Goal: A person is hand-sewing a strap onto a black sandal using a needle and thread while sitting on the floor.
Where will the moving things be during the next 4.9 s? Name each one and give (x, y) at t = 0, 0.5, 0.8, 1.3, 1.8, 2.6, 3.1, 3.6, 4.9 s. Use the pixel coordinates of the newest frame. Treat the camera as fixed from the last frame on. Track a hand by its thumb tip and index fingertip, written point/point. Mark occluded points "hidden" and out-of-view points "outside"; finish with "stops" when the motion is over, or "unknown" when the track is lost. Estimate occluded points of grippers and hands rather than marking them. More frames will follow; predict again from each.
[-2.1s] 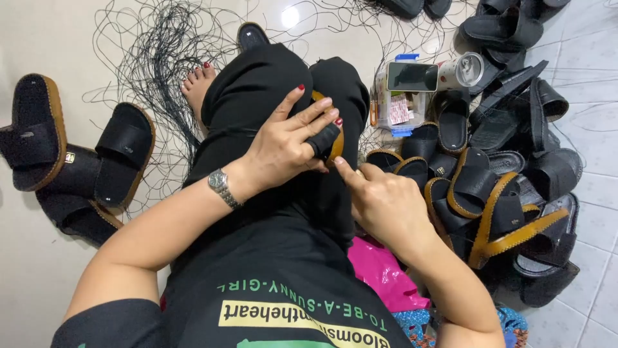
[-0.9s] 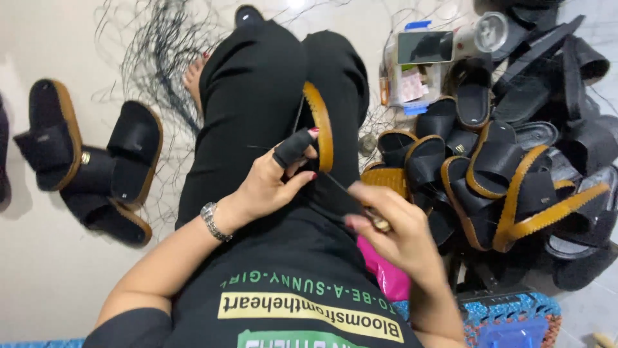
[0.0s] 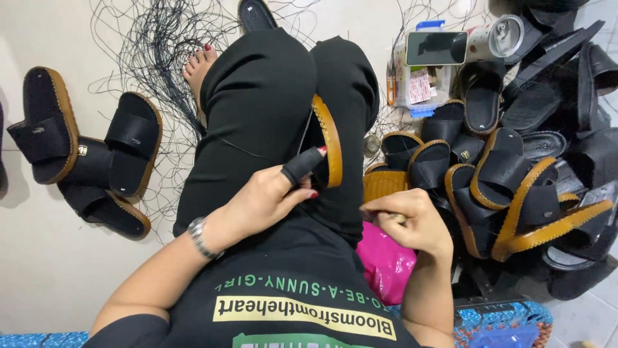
wooden-handled sewing awl: (391, 217) (378, 210) (370, 206) (358, 200) (363, 198) (370, 194) (343, 209) (335, 200) (378, 226)
black sewing thread: (338, 201) (338, 191) (313, 194) (324, 181) (261, 162) (284, 179) (304, 194) (315, 195) (325, 211)
left hand: (313, 190)/(319, 165) (85, 102)/(40, 94) (299, 210)/(273, 206) (318, 169)/(284, 181) (122, 134)/(118, 141) (344, 180)/(333, 151) (303, 202)/(287, 198) (309, 199)/(311, 188) (305, 208)/(311, 174)
right hand: (372, 214)/(358, 210) (587, 232)/(610, 254) (379, 189)/(388, 168) (333, 183)/(332, 189) (367, 248)/(346, 226) (378, 211)/(350, 177) (349, 223)/(333, 198) (348, 213)/(338, 199) (356, 226)/(345, 218)

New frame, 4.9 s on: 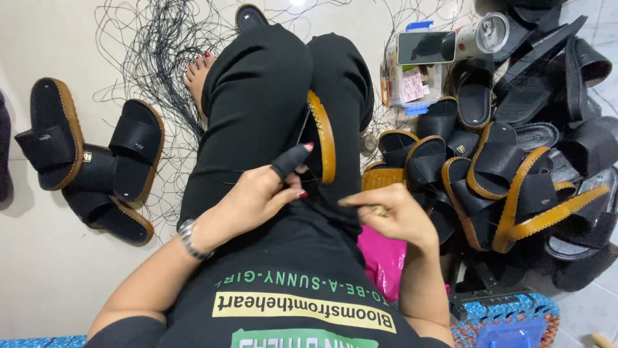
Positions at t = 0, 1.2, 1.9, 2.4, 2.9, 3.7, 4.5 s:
black sandal with tan sole: (317, 138) (313, 124) (313, 124) (313, 124) (324, 122) (319, 136) (319, 136)
wooden-handled sewing awl: (375, 209) (353, 177) (354, 210) (360, 177) (365, 178) (346, 194) (351, 204)
black sewing thread: (323, 195) (314, 183) (320, 189) (284, 165) (292, 170) (310, 181) (305, 183)
left hand: (304, 192)/(309, 160) (308, 215)/(289, 208) (309, 168)/(280, 173) (149, 127)/(96, 109) (334, 165)/(321, 138) (292, 202)/(284, 193) (296, 191)/(276, 146)
right hand: (353, 210)/(343, 202) (326, 173)/(332, 151) (322, 198)/(321, 202) (359, 185)/(334, 163) (367, 199)/(342, 162) (346, 210)/(336, 189) (353, 209)/(341, 191)

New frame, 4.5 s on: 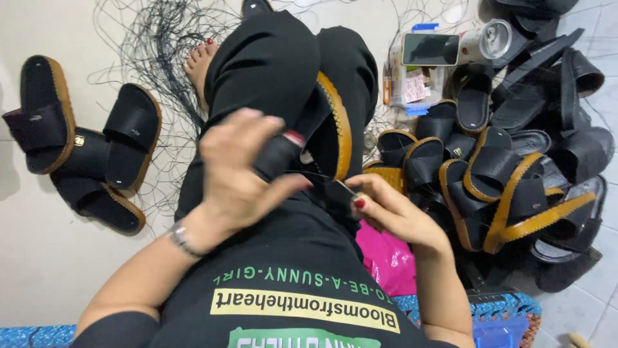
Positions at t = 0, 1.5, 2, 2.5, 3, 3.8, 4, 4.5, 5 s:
wooden-handled sewing awl: (356, 198) (362, 197) (353, 193) (359, 187) (348, 185) (358, 201) (360, 200) (360, 194) (357, 189)
black sewing thread: (314, 175) hidden hidden hidden hidden (319, 179) (321, 179) (327, 179) (332, 175)
left hand: (304, 182)/(286, 136) (319, 182)/(344, 141) (329, 157)/(330, 149) (344, 156)/(336, 144) (340, 154)/(331, 137) (311, 182)/(313, 176) (316, 176)/(317, 172) (322, 174)/(321, 169) (329, 171)/(328, 167)
right hand: (359, 202)/(346, 184) (377, 218)/(360, 190) (361, 204)/(338, 182) (365, 204)/(347, 176) (345, 191)/(339, 172) (382, 230)/(365, 191) (381, 225)/(363, 195) (359, 205)/(340, 182) (358, 204)/(341, 177)

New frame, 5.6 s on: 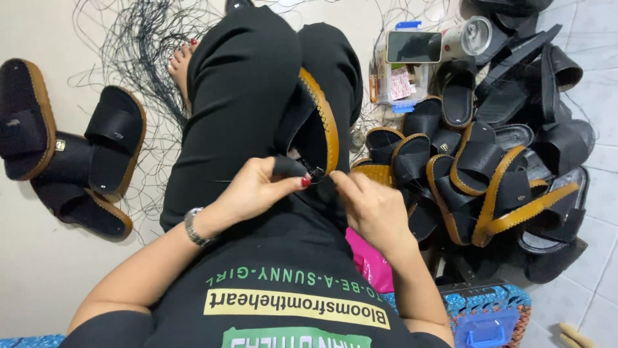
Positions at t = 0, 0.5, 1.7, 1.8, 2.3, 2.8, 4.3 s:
wooden-handled sewing awl: (338, 180) (376, 209) (454, 215) (542, 217) (345, 209) (349, 193) (350, 180)
black sewing thread: (316, 175) (326, 194) (282, 155) (299, 164) (306, 183) (315, 178) (234, 152)
left hand: (308, 183)/(312, 172) (311, 178)/(315, 150) (199, 123)/(182, 122) (111, 88)/(78, 91) (289, 218)/(266, 215) (307, 166)/(270, 175) (329, 173)/(328, 137)
right hand: (349, 193)/(332, 175) (335, 211)/(339, 205) (476, 199)/(476, 193) (542, 198)/(538, 196) (325, 192)/(330, 208) (322, 180)/(321, 183) (359, 193)/(334, 167)

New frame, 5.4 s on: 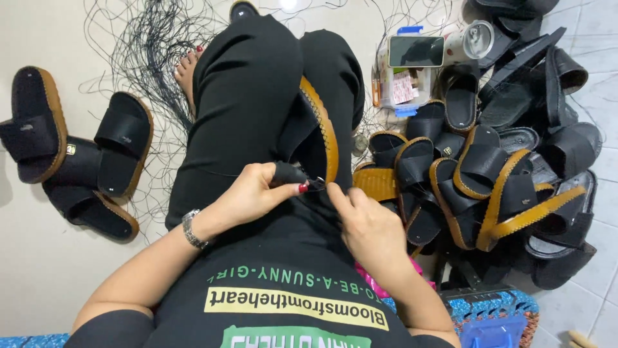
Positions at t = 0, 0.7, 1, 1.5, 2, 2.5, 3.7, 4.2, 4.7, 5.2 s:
wooden-handled sewing awl: (340, 195) (382, 202) (376, 200) (320, 224) (365, 241) (357, 244) (346, 197) (334, 232) (348, 191) (349, 189)
black sewing thread: (316, 185) (339, 194) (329, 193) (292, 199) (306, 207) (305, 204) (312, 184) (307, 195) (277, 178) (228, 165)
left hand: (303, 191)/(307, 179) (316, 186)/(315, 170) (302, 188)/(292, 185) (292, 183)/(269, 192) (286, 176)/(264, 186) (283, 174)/(279, 178) (302, 172)/(281, 176) (304, 192)/(271, 189) (226, 149)/(185, 113) (326, 183)/(326, 146)
right hand: (349, 211)/(331, 187) (365, 195)/(365, 194) (356, 201)/(348, 199) (291, 226)/(293, 210) (336, 249)/(330, 245) (321, 230)/(320, 233) (320, 184)/(321, 189) (306, 228)/(306, 209) (348, 198)/(324, 176) (355, 202)/(332, 176)

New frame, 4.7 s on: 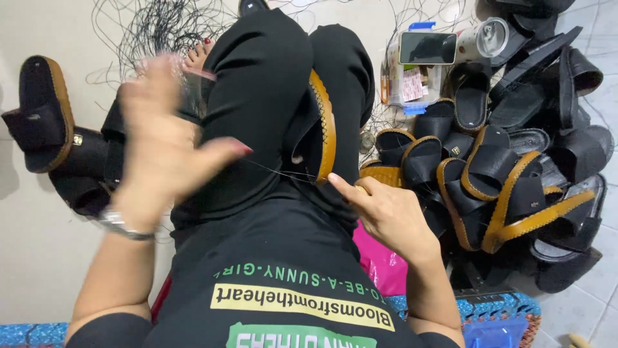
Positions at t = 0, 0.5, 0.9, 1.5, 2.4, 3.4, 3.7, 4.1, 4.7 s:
black sandal with tan sole: (313, 128) (324, 123) (326, 124) (313, 129) stops
wooden-handled sewing awl: (357, 189) (358, 187) (347, 178) (333, 205) (374, 219) (341, 223) (443, 242) (348, 210) (360, 183)
black sewing thread: (285, 174) (236, 160) (233, 160) (307, 191) (329, 204) (307, 192) (289, 174) (310, 193) (322, 176)
left hand: (235, 143)/(194, 106) (335, 181)/(336, 143) (332, 181)/(330, 146) (295, 209)/(287, 198) (312, 188)/(314, 172) (300, 176)/(302, 179) (212, 138)/(204, 139) (287, 186)/(284, 182) (306, 158)/(310, 167)
right hand: (356, 197)/(333, 174) (364, 201)/(341, 174) (361, 198)/(342, 177) (332, 217)/(326, 197) (342, 219)/(344, 215) (322, 216)/(315, 205) (449, 215)/(448, 211) (339, 199)/(345, 178) (330, 176)/(332, 163)

